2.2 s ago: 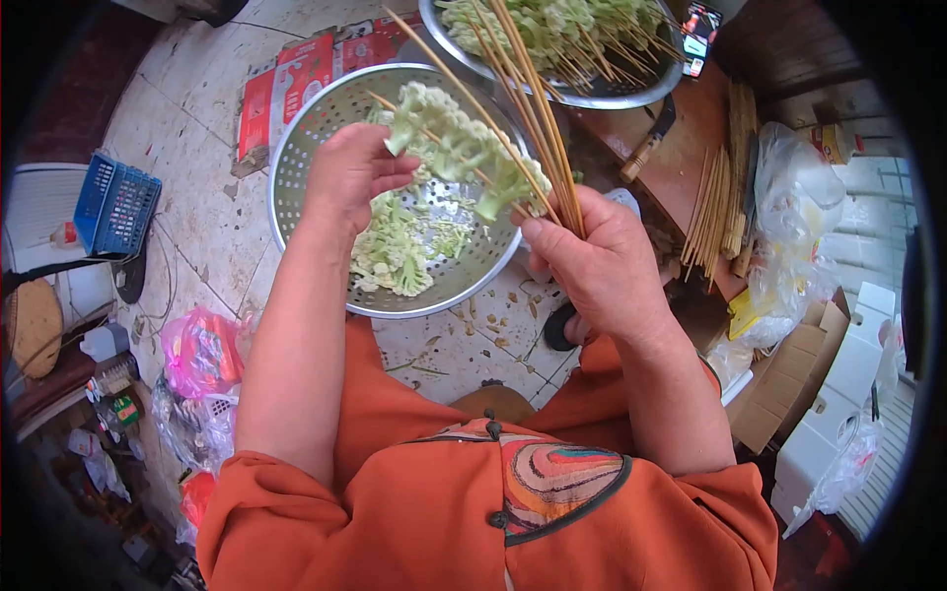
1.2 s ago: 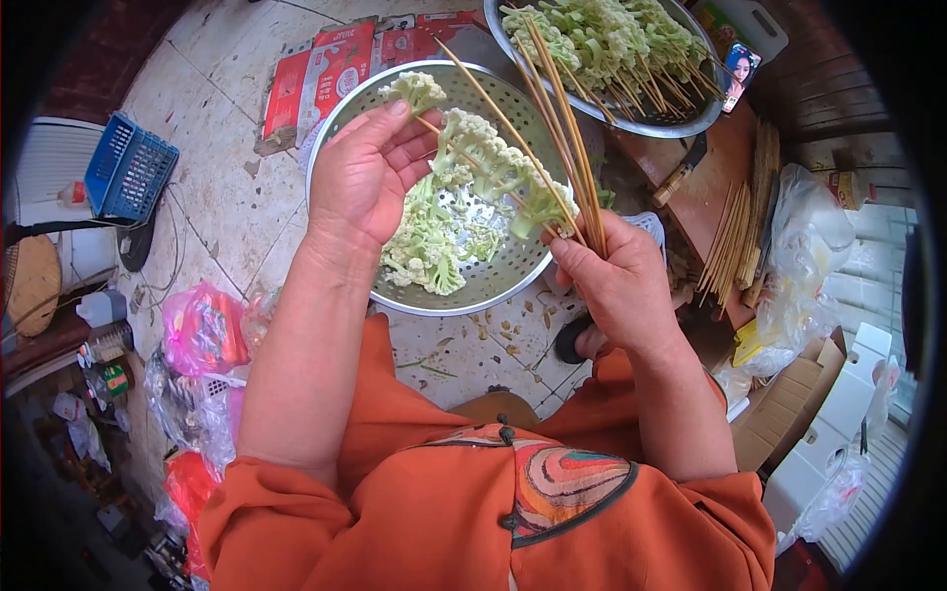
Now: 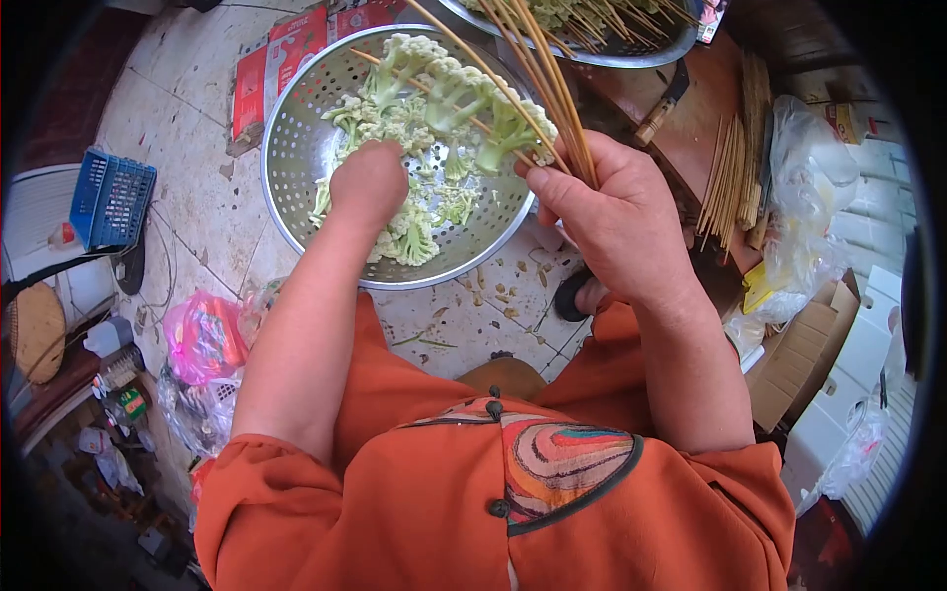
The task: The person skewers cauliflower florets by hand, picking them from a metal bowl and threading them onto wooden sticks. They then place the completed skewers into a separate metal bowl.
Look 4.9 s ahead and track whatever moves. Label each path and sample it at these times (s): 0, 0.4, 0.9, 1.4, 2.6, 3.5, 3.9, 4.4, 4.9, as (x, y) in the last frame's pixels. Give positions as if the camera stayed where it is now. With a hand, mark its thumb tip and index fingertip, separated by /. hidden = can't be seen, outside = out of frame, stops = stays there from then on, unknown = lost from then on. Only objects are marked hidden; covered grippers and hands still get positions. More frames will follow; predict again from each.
bunch of wooden skewers: (545, 74) (566, 82) (510, 73) (505, 76) (514, 72) (536, 115) (505, 130) (442, 100) (444, 92)
wooden skewer with cauliflower: (456, 111) (474, 112) (440, 129) (432, 130) (435, 120) hidden hidden hidden hidden
cauliflower floret: (400, 62) (419, 58) (395, 92) (385, 92) (416, 90) hidden hidden hidden hidden
cauliflower floret: hidden hidden (364, 72) (343, 65) (388, 75) hidden hidden hidden hidden
green-stemmed cauliflower floret: hidden hidden hidden hidden hidden hidden hidden (339, 76) (306, 71)
left hand: (396, 166)/(393, 160) (382, 171)/(381, 169) (332, 87)/(336, 80) (318, 86)/(313, 81) (372, 92)/(356, 83) (459, 165)/(447, 154) (404, 135)/(400, 140) (327, 89)/(344, 88) (289, 85)/(312, 83)
right hand: (539, 173)/(541, 190) (557, 178)/(555, 192) (522, 188)/(518, 186) (518, 190)/(518, 197) (506, 190)/(510, 201) (580, 181)/(584, 186) (566, 187)/(568, 190) (497, 181)/(507, 191) (492, 177)/(491, 184)

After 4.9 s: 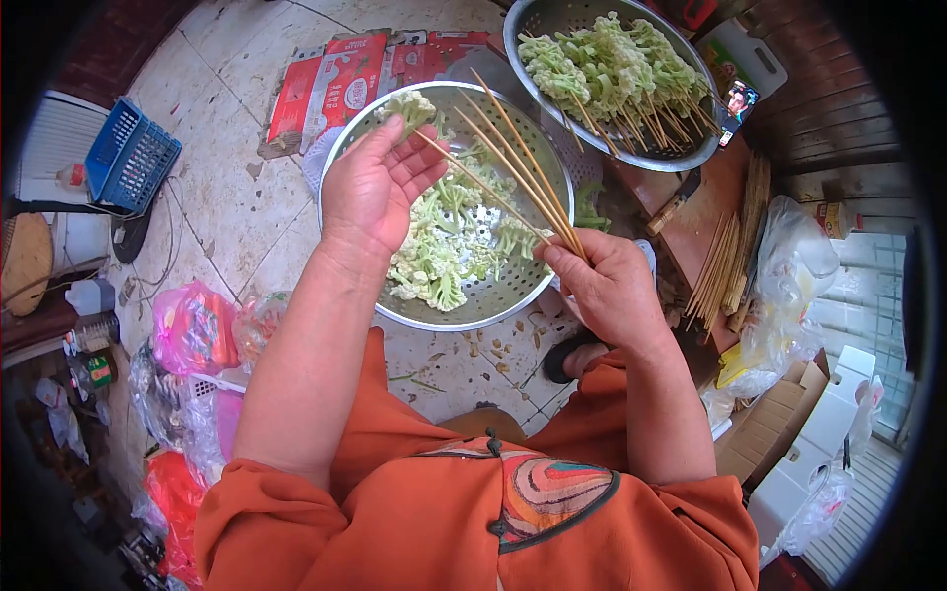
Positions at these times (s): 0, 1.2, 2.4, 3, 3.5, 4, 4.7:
bunch of wooden skewers: (525, 170) (546, 149) (552, 175) (548, 180) (552, 180) (547, 174) (563, 182)
wooden skewer with cauliflower: (481, 186) (491, 162) (505, 185) (498, 193) (504, 193) (500, 187) (511, 186)
green-stemmed cauliflower floret: (410, 111) (541, 199) (552, 235) (546, 241) (546, 241) (543, 234) (554, 235)
small cauliflower floret: hidden hidden (435, 110) (426, 115) (478, 146) (531, 196) (540, 191)
left hand: (393, 119)/(409, 123) (524, 198)/(524, 201) (432, 129)/(451, 129) (418, 126)/(441, 135) (465, 152)/(479, 173) (522, 200)/(524, 226) (443, 275)/(453, 282)
right hand: (550, 251)/(544, 255) (555, 231)/(546, 235) (572, 258)/(569, 262) (571, 264)/(562, 265) (570, 262)/(565, 267) (560, 255)/(555, 262) (573, 255)/(567, 259)

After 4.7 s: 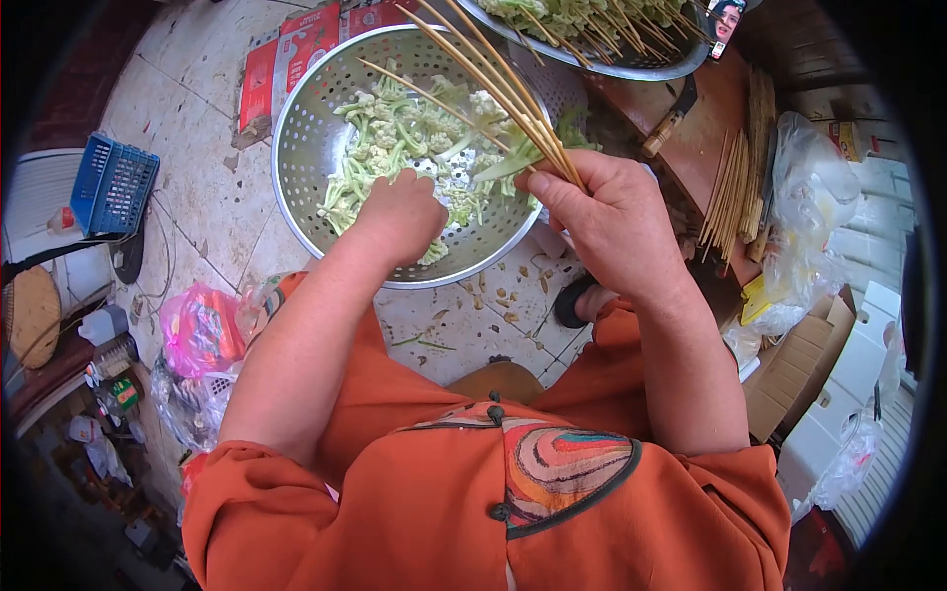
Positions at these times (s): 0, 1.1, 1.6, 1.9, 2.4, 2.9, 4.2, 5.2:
bunch of wooden skewers: (511, 96) (481, 111) (485, 114) (489, 106) (490, 102) (484, 98) (475, 107) (479, 105)
wooden skewer with cauliflower: (448, 112) (428, 133) (434, 135) (437, 137) (443, 138) (447, 133) (432, 140) (439, 140)
green-stemmed cauliflower floret: (512, 160) (495, 177) (499, 180) (503, 181) (496, 175) (497, 172) (491, 181) (492, 179)
small cauliflower floret: (485, 112) (472, 134) (478, 138) (480, 138) (475, 135) hidden hidden hidden
large cauliflower floret: hidden (340, 79) (359, 80) (369, 86) (416, 101) (443, 109) (430, 120) (444, 124)
cauliflower floret: hidden hidden hidden hidden hidden hidden (331, 89) (392, 100)
left hand: (415, 229)/(428, 234) (325, 90)/(345, 88) (341, 89)/(357, 92) (352, 94)/(368, 100) (394, 113)/(411, 119) (411, 114)/(425, 119) (310, 98)/(325, 74) (368, 100)/(368, 90)
right hand: (538, 180)/(535, 187) (522, 195)/(523, 203) (526, 198)/(523, 204) (527, 201)/(524, 209) (520, 197)/(520, 206) (524, 191)/(522, 198) (519, 200)/(520, 206) (514, 196)/(513, 208)

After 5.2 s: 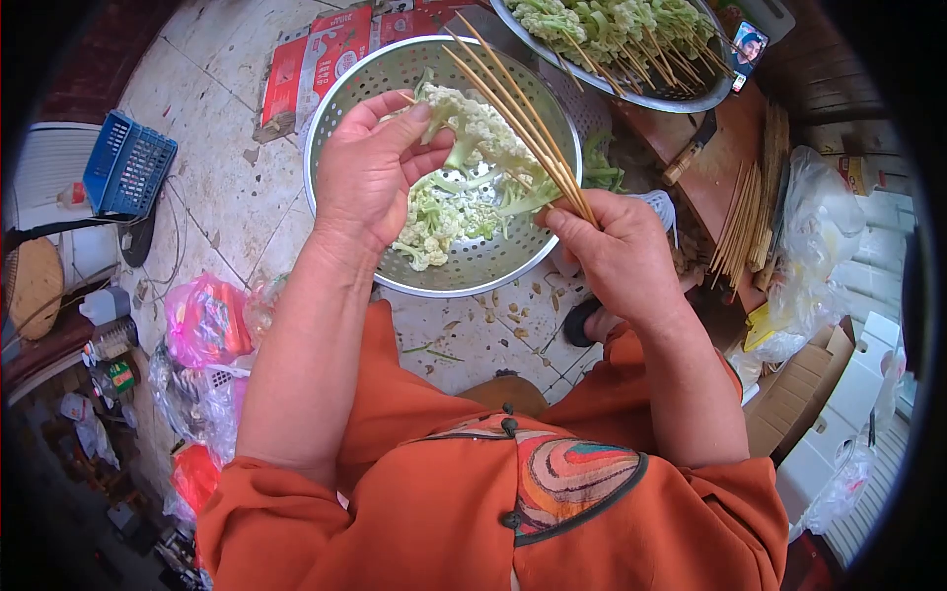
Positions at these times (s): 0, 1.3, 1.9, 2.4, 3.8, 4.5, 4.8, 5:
bunch of wooden skewers: (527, 124) (544, 118) (564, 115) (523, 115) (546, 124) stops
wooden skewer with cauliflower: (485, 154) (493, 135) (511, 128) (475, 136) (491, 148) (499, 148) (502, 148) (502, 141)
green-stemmed cauliflower floret: (533, 197) (545, 186) (562, 183) (529, 189) (554, 202) stops
large cauliflower floret: (491, 139) (497, 116) (516, 110) (477, 122) (497, 133) (506, 139) (511, 143) (512, 134)
cauliflower floret: (441, 109) (458, 95) (473, 79) (438, 98) (453, 110) (470, 119) (480, 122) (481, 115)
cauliflower floret: hidden hidden hidden (390, 72) (407, 75) (441, 98) (454, 101) (453, 93)
left hand: (419, 107)/(417, 96) (418, 166)/(426, 163) (438, 119)/(438, 115) (365, 80)/(382, 74) (378, 90)/(394, 80) (418, 110)/(435, 102) (430, 110)/(444, 105) (433, 104)/(444, 99)
right hand: (554, 215)/(550, 226) (571, 208)/(569, 216) (587, 206)/(581, 214) (558, 209)/(552, 216) (577, 226)/(567, 227) (575, 227)/(568, 239) (572, 228)/(568, 241) (576, 220)/(567, 226)

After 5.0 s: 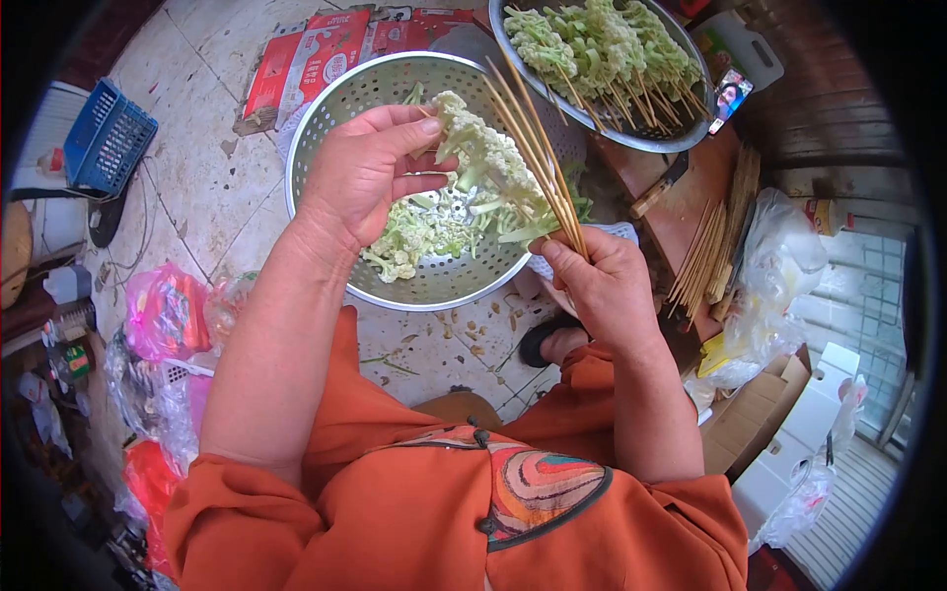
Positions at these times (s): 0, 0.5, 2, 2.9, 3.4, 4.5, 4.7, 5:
bunch of wooden skewers: (537, 155) (523, 189) (476, 172) (479, 179) (440, 169) (508, 139) (509, 143) (508, 149)
wooden skewer with cauliflower: (488, 165) (503, 206) hidden hidden hidden hidden hidden hidden
white cauliflower floret: hidden hidden hidden hidden (350, 113) (422, 96) (431, 108) (438, 124)
left hand: (429, 122)/(438, 118) (416, 122)/(409, 109) (373, 143)/(376, 134) (390, 153)/(384, 146) (347, 121)/(341, 95) (403, 106)/(403, 84) (414, 116)/(410, 91) (426, 135)/(420, 105)
right hand: (548, 246)/(539, 252) (566, 248)/(566, 250) (527, 247)/(532, 255) (533, 258)/(534, 267) (504, 246)/(501, 245) (545, 238)/(529, 235) (549, 240)/(535, 239) (548, 245)/(537, 241)

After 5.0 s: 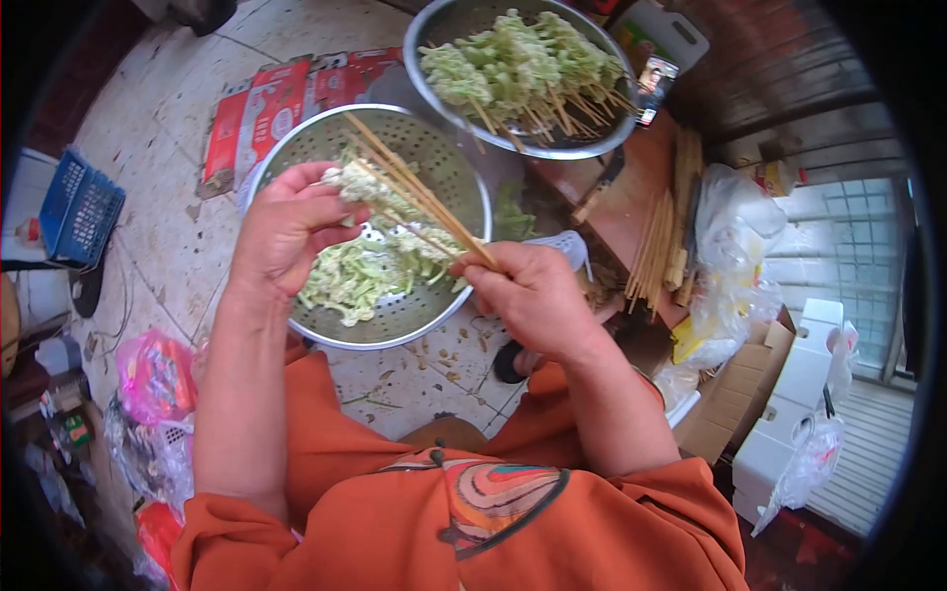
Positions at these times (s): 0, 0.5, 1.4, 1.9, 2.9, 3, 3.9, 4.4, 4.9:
bunch of wooden skewers: (422, 192) (417, 198) (420, 182) (409, 165) (429, 173) (415, 182) (410, 182) (423, 181) (428, 169)
wooden skewer with cauliflower: (407, 228) (408, 233) (400, 215) (399, 210) (397, 200) (394, 211) (369, 214) (378, 220) (380, 215)
white cauliflower floret: (358, 182) (393, 204) (395, 192) (434, 216) (436, 222) (431, 230) (421, 240) stops
cauliflower floret: hidden hidden hidden hidden hidden (340, 187) (314, 160) (326, 168) (381, 194)
left hand: (347, 195)/(342, 166) (385, 218)/(376, 185) (373, 188)/(384, 182) (415, 221)/(423, 212) (346, 235)/(358, 225) (327, 208)/(340, 199) (295, 169)/(298, 154) (310, 180)/(314, 162) (365, 204)/(363, 182)
right hand: (470, 273)/(463, 271) (459, 269)/(453, 271) (459, 274)/(447, 272) (455, 262)/(442, 260) (466, 266)/(454, 266) (461, 270)/(450, 268) (447, 275)/(434, 281) (452, 278)/(437, 283) (445, 271)/(429, 275)

